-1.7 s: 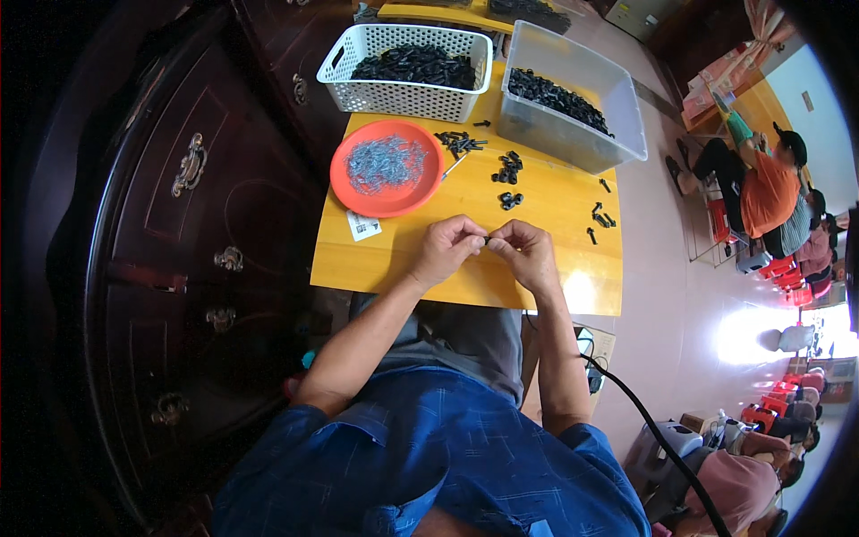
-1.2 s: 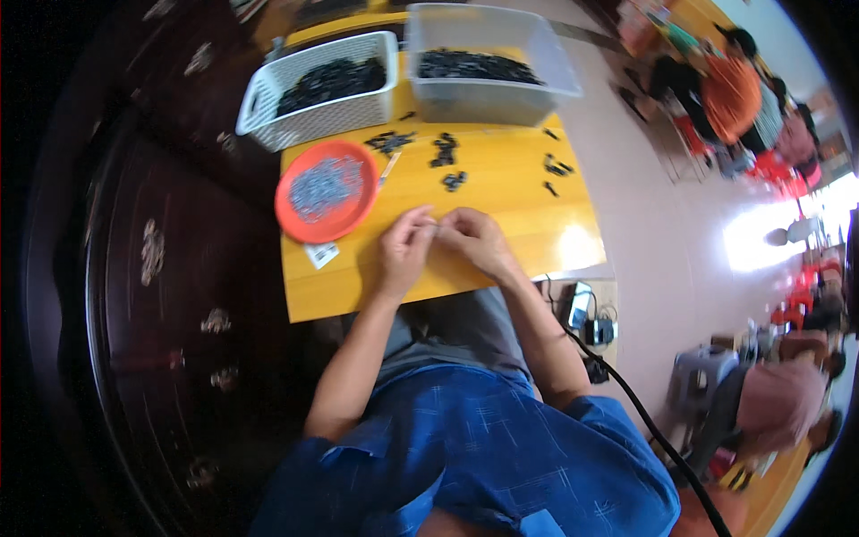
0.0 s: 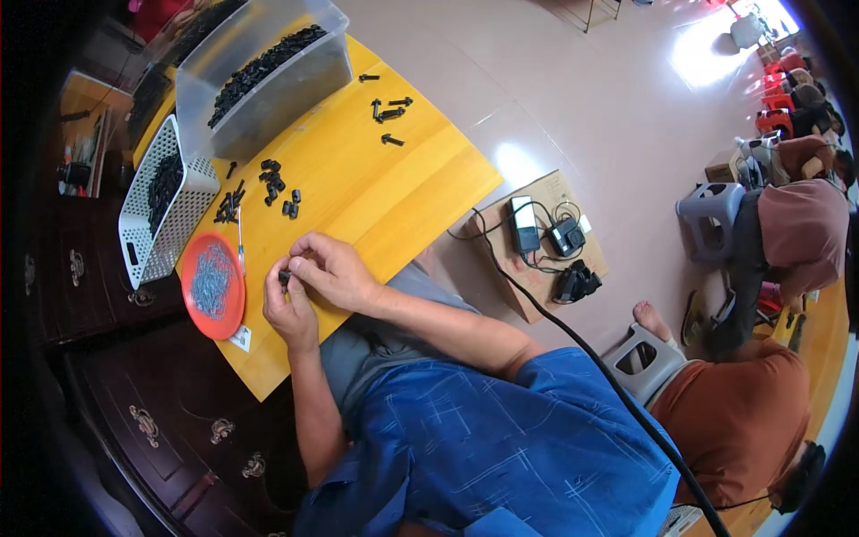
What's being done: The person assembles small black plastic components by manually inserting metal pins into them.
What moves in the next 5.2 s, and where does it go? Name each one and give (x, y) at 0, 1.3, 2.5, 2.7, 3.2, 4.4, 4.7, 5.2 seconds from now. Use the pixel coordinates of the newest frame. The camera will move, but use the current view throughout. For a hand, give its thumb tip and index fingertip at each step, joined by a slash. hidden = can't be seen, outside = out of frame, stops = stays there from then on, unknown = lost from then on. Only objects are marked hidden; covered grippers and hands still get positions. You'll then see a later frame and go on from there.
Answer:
small black plastic assembly: (285, 277) (288, 256) hidden hidden hidden hidden hidden hidden
black plastic cap: (293, 212) (293, 212) (298, 217) (299, 218) hidden (291, 267) (296, 262) (289, 269)
left hand: (295, 272)/(287, 260) (313, 271)/(281, 248) (308, 270)/(306, 262) (304, 266)/(302, 258) (306, 265)/(303, 257) (304, 266)/(297, 258) (307, 266)/(300, 257) (302, 267)/(294, 264)
right hand: (294, 263)/(297, 257) (283, 260)/(287, 251) (303, 219)/(297, 210) (315, 219)/(307, 213) (300, 213)/(295, 204) (309, 124)/(315, 117) (309, 125)/(315, 119) (317, 185)/(320, 181)

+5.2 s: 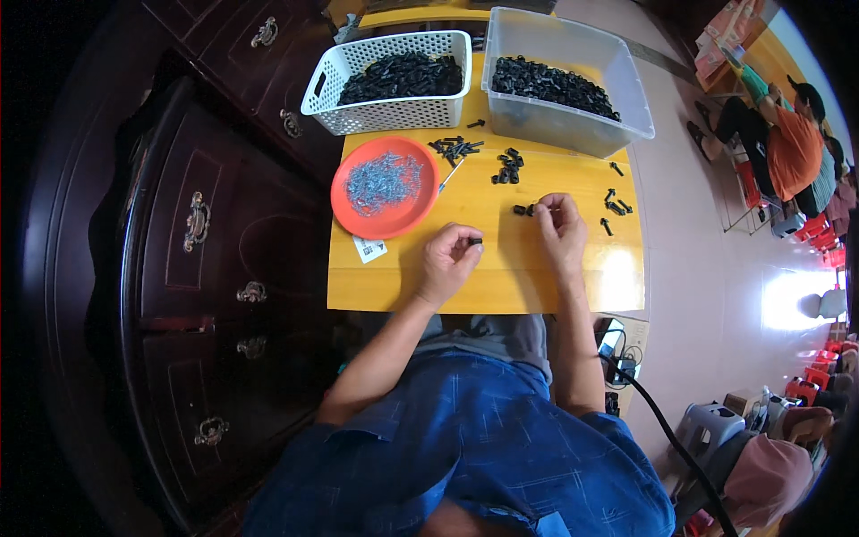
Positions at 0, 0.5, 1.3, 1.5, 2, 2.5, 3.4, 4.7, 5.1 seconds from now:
thin metal pin: hidden (504, 237) (494, 243) (492, 242) (487, 241) (488, 238) hidden hidden hidden
right hand: (540, 207)/(544, 206) (510, 240)/(509, 234) (500, 243)/(501, 243) (497, 245)/(498, 241) (494, 207)/(498, 197) (498, 185)/(505, 179) (491, 244)/(494, 238) (495, 246)/(499, 244) (490, 246)/(487, 246)

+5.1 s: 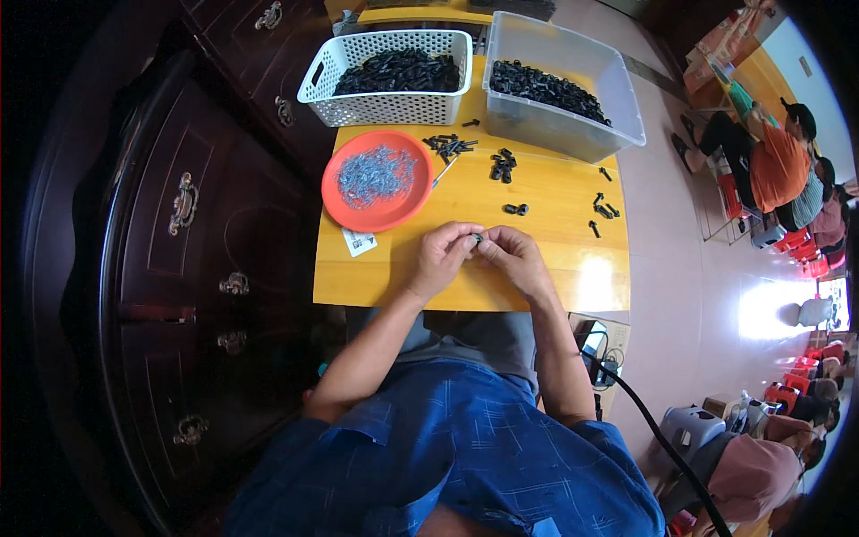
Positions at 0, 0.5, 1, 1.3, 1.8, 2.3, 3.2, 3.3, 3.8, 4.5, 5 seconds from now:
black plastic cap: (510, 208) (510, 208) (510, 208) (510, 208) (510, 208) (510, 208) (498, 220) (479, 221) (465, 237) (469, 243) (448, 241)
left hand: (472, 239)/(481, 230) (475, 251)/(480, 225) (487, 251)/(481, 233) (483, 253)/(486, 230) (476, 245)/(477, 230) (476, 245)/(479, 234) (497, 223)/(494, 218) (479, 227)/(479, 224) (460, 241)/(464, 233) (465, 246)/(470, 237) (451, 240)/(454, 236)
right hand: (481, 243)/(478, 243) (480, 244)/(475, 245) (505, 234)/(483, 243) (487, 243)/(477, 253) (460, 96)/(477, 68) (567, 158)/(568, 151) (564, 171)/(566, 175) (554, 175)/(552, 178) (484, 238)/(482, 235) (475, 243)/(478, 242) (457, 243)/(461, 243)

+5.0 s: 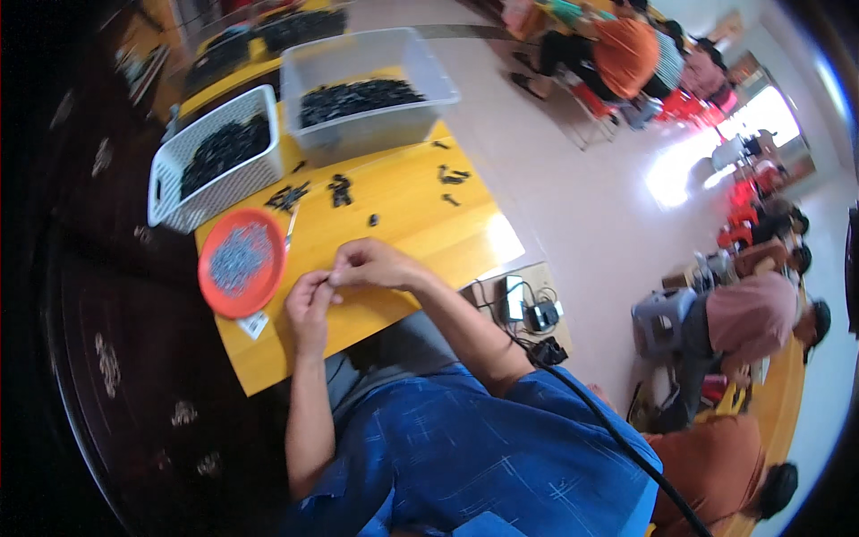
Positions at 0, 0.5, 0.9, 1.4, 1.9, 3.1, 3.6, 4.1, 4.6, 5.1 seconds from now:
black plastic cap: (327, 282) (323, 282) (336, 277) (334, 278) (336, 276) (337, 271) (343, 274) stops
left hand: (329, 280)/(331, 275) (319, 283)/(320, 277) (333, 282)/(334, 274) (332, 283)/(333, 278) (333, 280)/(336, 275) (333, 275)/(335, 267) (340, 278)/(342, 271) (346, 279)/(347, 272) (345, 278)/(346, 274) (347, 278)/(340, 259)
right hand: (334, 280)/(339, 278) (327, 253)/(333, 258) (360, 176)/(362, 172) (339, 184)/(342, 179) (342, 176)/(348, 172) (352, 265)/(347, 264) (357, 267)/(354, 266) stops

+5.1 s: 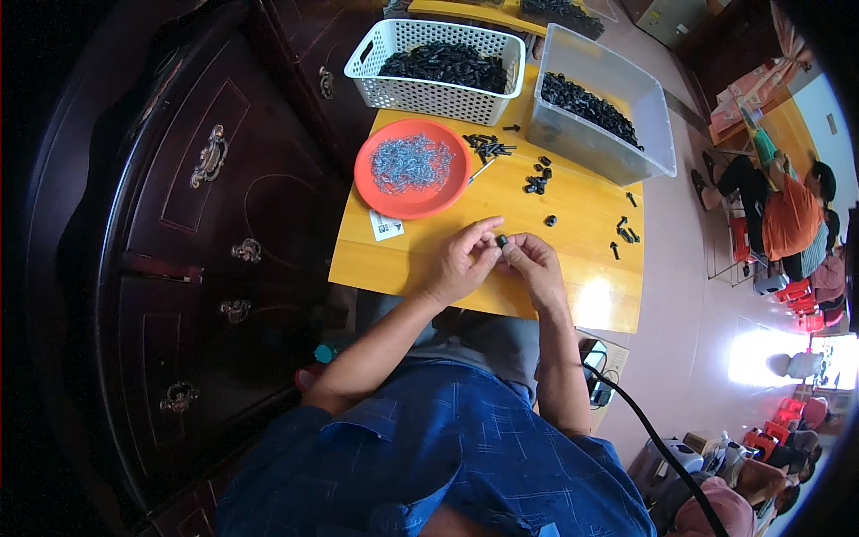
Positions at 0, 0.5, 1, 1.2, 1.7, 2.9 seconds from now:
black plastic cap: (501, 242) (495, 245) (497, 243) (503, 215) hidden hidden
right hand: (506, 246)/(503, 247) (521, 239)/(500, 247) (505, 242)/(495, 251) (508, 212)/(502, 222) (472, 125)/(473, 114) (454, 176)/(463, 177)

